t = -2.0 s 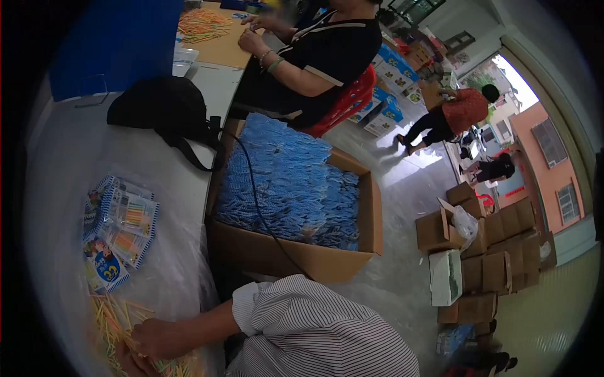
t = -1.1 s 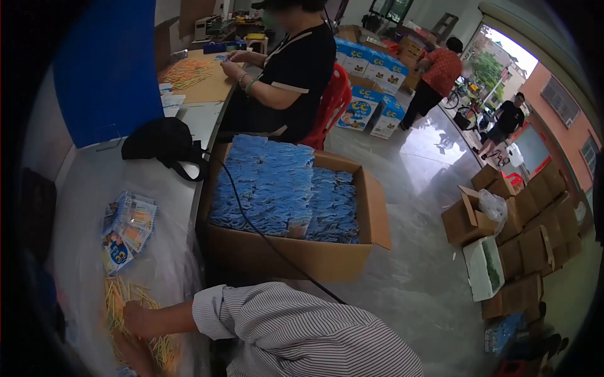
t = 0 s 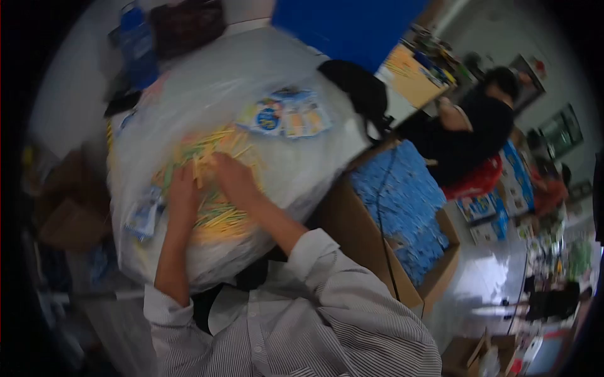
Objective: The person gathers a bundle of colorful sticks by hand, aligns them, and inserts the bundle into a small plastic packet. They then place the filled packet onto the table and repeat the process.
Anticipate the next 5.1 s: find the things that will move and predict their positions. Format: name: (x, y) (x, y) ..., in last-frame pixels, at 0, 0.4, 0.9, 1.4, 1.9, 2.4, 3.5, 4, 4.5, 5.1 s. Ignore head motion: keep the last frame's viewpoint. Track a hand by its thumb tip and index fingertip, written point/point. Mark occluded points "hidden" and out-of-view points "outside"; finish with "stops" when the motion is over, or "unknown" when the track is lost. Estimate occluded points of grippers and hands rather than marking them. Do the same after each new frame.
bundle of colorful sticks: (203, 168) (206, 154) (182, 173) (186, 177) hidden hidden (180, 164) (159, 177) (169, 180) (173, 179)
left hand: (195, 179)/(192, 163) (169, 168)/(163, 154) (184, 168)/(191, 170) (193, 178)/(194, 168) (187, 181)/(189, 177) (188, 178)/(194, 181) (174, 166)/(183, 156) (156, 167)/(163, 172) (171, 166)/(179, 170) (170, 168)/(181, 162)
right hand: (217, 173)/(214, 158) (203, 159)/(202, 156) (185, 152)/(184, 144) (185, 162)/(185, 159) (190, 159)/(190, 161) (183, 166)/(186, 165) (186, 163)/(187, 152) (210, 171)/(208, 165) (205, 148)/(207, 141) (181, 168)/(187, 170)

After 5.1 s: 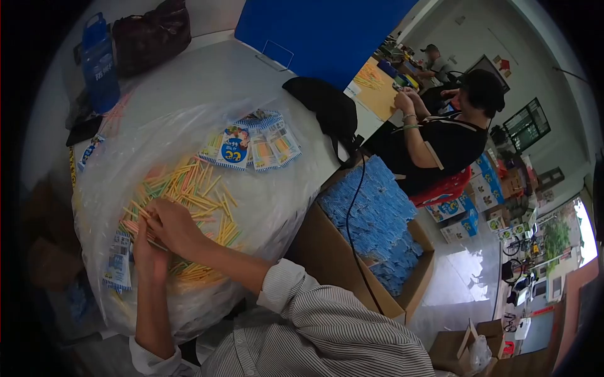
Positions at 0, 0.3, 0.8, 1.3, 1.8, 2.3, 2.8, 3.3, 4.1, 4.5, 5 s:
bundle of colorful sticks: (143, 229) (141, 228) (138, 222) (171, 242) (172, 245) (148, 221) (173, 232) (163, 242) (159, 245) hidden hidden
left hand: (139, 216)/(149, 207) (137, 219)/(148, 209) (144, 219)/(151, 208) (184, 243)/(186, 225) (179, 241)/(183, 223) (144, 217)/(159, 210) (181, 236)/(189, 237) (172, 239)/(182, 242) (156, 234)/(174, 244) (158, 231)/(171, 230) (124, 349)/(129, 335)
right hand: (150, 219)/(157, 220) (152, 225)/(150, 211) (160, 228)/(159, 213) (160, 227)/(158, 216) (162, 228)/(161, 222) (170, 230)/(164, 223) (163, 231)/(159, 226) (160, 222)/(149, 216) (114, 246)/(121, 253) (86, 262)/(93, 266) (86, 341)/(92, 341)

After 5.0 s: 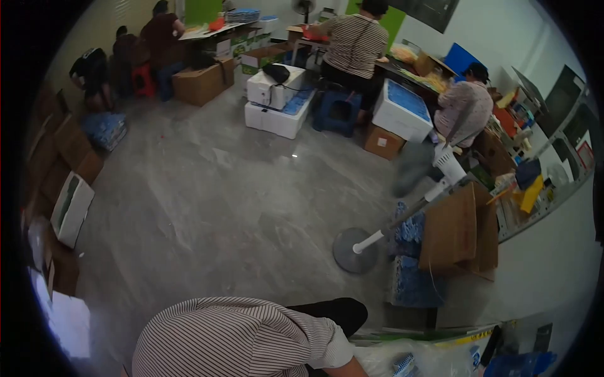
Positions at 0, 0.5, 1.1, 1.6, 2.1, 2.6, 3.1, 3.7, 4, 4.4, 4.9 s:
left hand: outside (291, 323)/(308, 331) (376, 354)/(388, 353) outside outside outside outside outside stops
right hand: (427, 315)/(420, 316) (399, 275)/(393, 277) (398, 289)/(394, 291) outside outside outside stops

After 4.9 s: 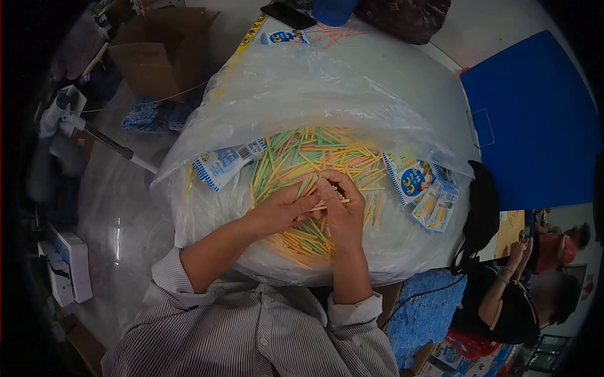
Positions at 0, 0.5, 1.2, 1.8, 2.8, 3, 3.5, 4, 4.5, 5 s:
bundle of colorful sticks: (319, 193) (317, 194) (317, 196) (316, 200) (357, 198) (358, 199) (356, 199) (350, 197) (358, 214) (313, 233)
small blue and white plastic packet: (227, 163) (227, 163) (227, 163) (227, 163) (244, 156) (241, 159) (244, 153) (258, 159) (298, 208) (328, 197)
left hand: (319, 195)/(323, 201) (318, 196)/(319, 204) (318, 199)/(320, 206) (318, 215)/(315, 222) (236, 172)/(243, 153) (226, 167)/(232, 155) (225, 166)/(228, 158) (238, 169)/(238, 160) (290, 200)/(287, 195) (290, 204)/(293, 172)
right hand: (323, 184)/(320, 177) (318, 185)/(318, 177) (318, 184)/(316, 176) (310, 189)/(311, 179) (357, 187)/(350, 192) (355, 190)/(350, 196) (350, 191)/(347, 198) (339, 192)/(338, 190) (332, 204)/(333, 201) (313, 235)/(320, 224)

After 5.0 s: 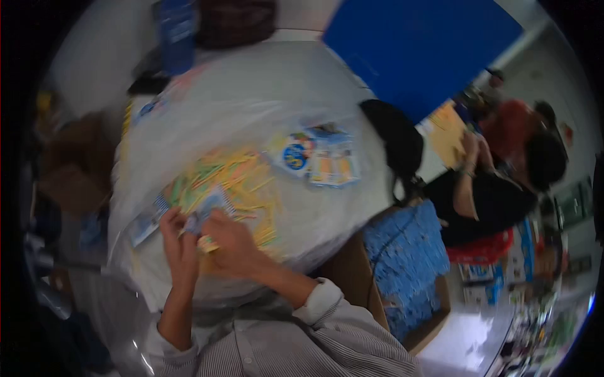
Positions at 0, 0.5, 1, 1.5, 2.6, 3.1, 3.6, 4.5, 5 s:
bundle of colorful sticks: (209, 244) (245, 212) (238, 206) (233, 205) (192, 203) hidden hidden hidden hidden
small blue and white plastic packet: (208, 212) (238, 188) (225, 194) (196, 204) (171, 205) (180, 206) (192, 202) (354, 131) (319, 137)
left hand: (188, 233)/(176, 209) (206, 209)/(206, 192) (211, 219)/(215, 201) (196, 209)/(194, 197) (189, 207)/(187, 203) (185, 205)/(187, 205) (172, 202)/(175, 191) (216, 216)/(216, 206) (202, 206)/(206, 202)
right hand: (212, 246)/(206, 235) (231, 221)/(237, 207) (232, 211)/(240, 197) (216, 205)/(225, 194) (192, 206)/(185, 185) (198, 206)/(196, 178) (217, 198)/(214, 190) (364, 129)/(368, 125) (338, 134)/(341, 131)

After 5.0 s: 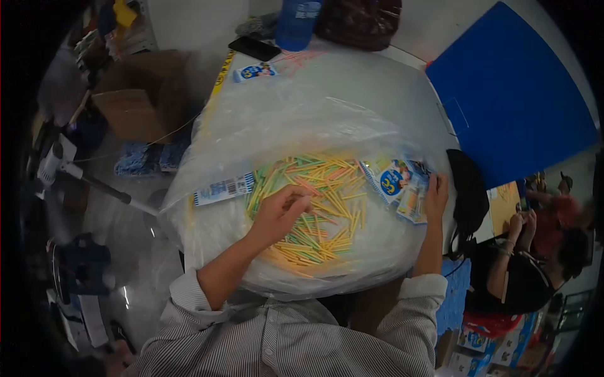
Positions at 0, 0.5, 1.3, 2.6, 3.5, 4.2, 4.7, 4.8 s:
bundle of colorful sticks: hidden hidden (315, 174) (296, 170) (293, 202) (290, 205) (278, 190) (276, 188)
left hand: (302, 198)/(306, 196) (297, 200)/(295, 198) (290, 158)/(289, 156) (304, 165)/(308, 160) (299, 188)/(307, 189) (297, 193)/(304, 194) (281, 180)/(293, 174) (274, 178)/(285, 170)
right hand: (431, 176)/(433, 174) (330, 189)/(331, 162) (332, 187)/(334, 175) (318, 193)/(309, 178) (362, 179)/(364, 175) (347, 176)/(352, 174) (301, 207)/(304, 191) (315, 202)/(300, 189)

